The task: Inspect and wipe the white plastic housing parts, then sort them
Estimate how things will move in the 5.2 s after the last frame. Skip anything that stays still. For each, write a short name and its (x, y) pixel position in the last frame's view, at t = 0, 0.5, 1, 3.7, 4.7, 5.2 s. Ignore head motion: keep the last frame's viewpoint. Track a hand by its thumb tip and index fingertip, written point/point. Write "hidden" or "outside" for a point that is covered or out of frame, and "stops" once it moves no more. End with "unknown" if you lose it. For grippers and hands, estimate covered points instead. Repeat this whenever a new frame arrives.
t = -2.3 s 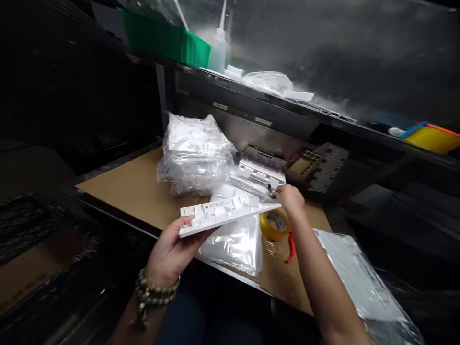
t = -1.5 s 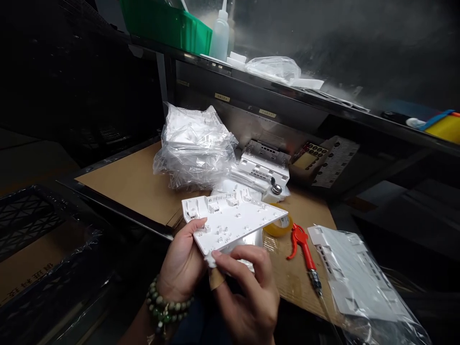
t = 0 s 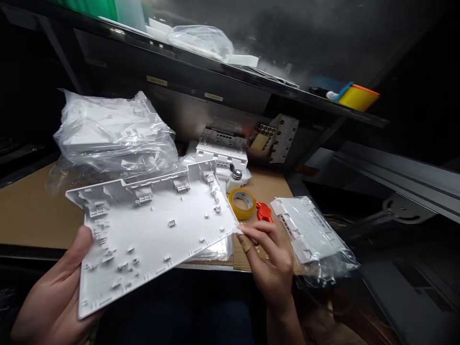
white plastic housing panel: (155, 233) (164, 249) (173, 264) (61, 331) (83, 306) (121, 302)
small white wipe: (238, 228) (252, 216) (242, 206) hidden hidden hidden
red air blow gun: (264, 213) (264, 213) (264, 213) (177, 332) (193, 321) (249, 262)
right hand: (248, 234)/(244, 226) (258, 219)/(254, 213) (251, 209)/(246, 201) outside/(184, 340) (188, 341)/(198, 327) (243, 261)/(239, 265)

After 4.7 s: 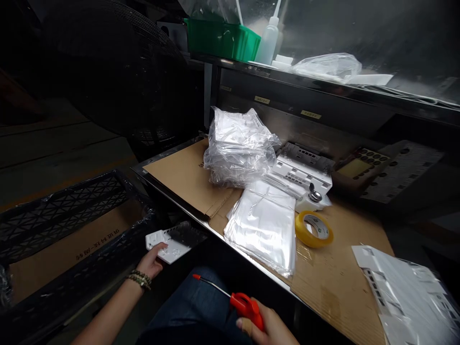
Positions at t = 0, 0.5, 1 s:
white plastic housing panel: (175, 241) (200, 253) (249, 276)
red air blow gun: (244, 307) (321, 293) (361, 269)
right hand: (238, 319)/(243, 316) (313, 287)/(300, 288) (331, 277)/(306, 265)

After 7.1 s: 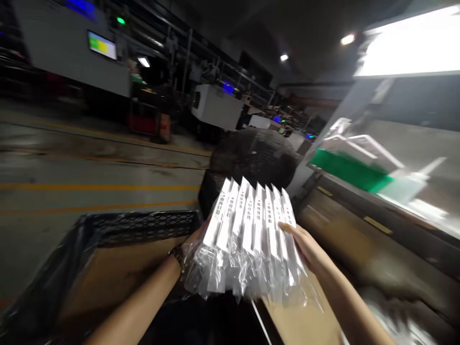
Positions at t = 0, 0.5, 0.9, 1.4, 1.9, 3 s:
stack of bagged white housings: (248, 235) (134, 250) (123, 267) (116, 267) (112, 267) (115, 263)
right hand: (279, 224)/(273, 224) (160, 241)/(164, 237) (147, 256)/(153, 248) (125, 273)/(143, 249) (142, 286)/(138, 260) (168, 287)/(178, 259)

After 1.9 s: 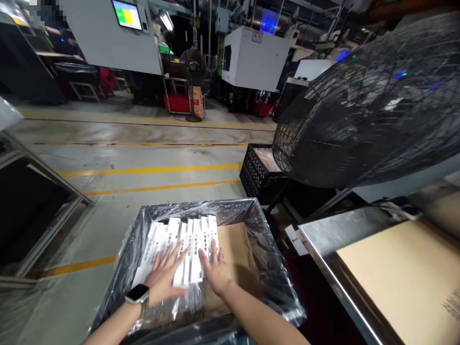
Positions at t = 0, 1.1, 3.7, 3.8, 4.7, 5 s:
right hand: (209, 278)/(201, 250) (247, 309)/(249, 267) unknown

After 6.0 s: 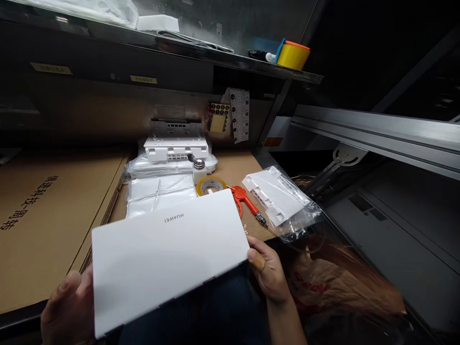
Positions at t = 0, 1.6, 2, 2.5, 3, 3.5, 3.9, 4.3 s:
white plastic housing panel: (171, 259) hidden (118, 241) (136, 245) (142, 247) (155, 245) (150, 241) (144, 239)
small white wipe: hidden hidden (197, 180) (150, 237) (171, 230) (189, 232) (178, 266) hidden
right hand: (247, 249)/(236, 231) (210, 184)/(211, 184) (198, 183)/(194, 178) (163, 237)/(154, 230) (184, 223)/(179, 221) (191, 233)/(187, 233) (185, 266)/(181, 261) (130, 312)/(115, 298)

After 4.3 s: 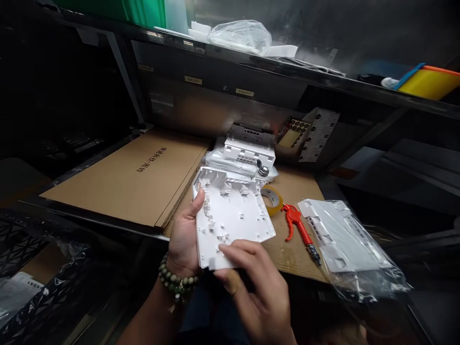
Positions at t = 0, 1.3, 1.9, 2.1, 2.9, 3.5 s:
white plastic housing panel: (230, 217) (222, 208) (198, 221) (197, 223) (193, 222) (188, 220)
small white wipe: hidden (249, 235) (288, 228) (273, 231) (270, 169) (179, 179)
left hand: (207, 188)/(232, 181) (192, 191)/(215, 185) (160, 205)/(185, 199) (158, 209)/(182, 204) unknown
right hand: (225, 267)/(223, 251) (255, 243)/(252, 236) (291, 238)/(288, 229) (283, 239)/(279, 231) (273, 169)/(270, 170) (195, 186)/(186, 173)

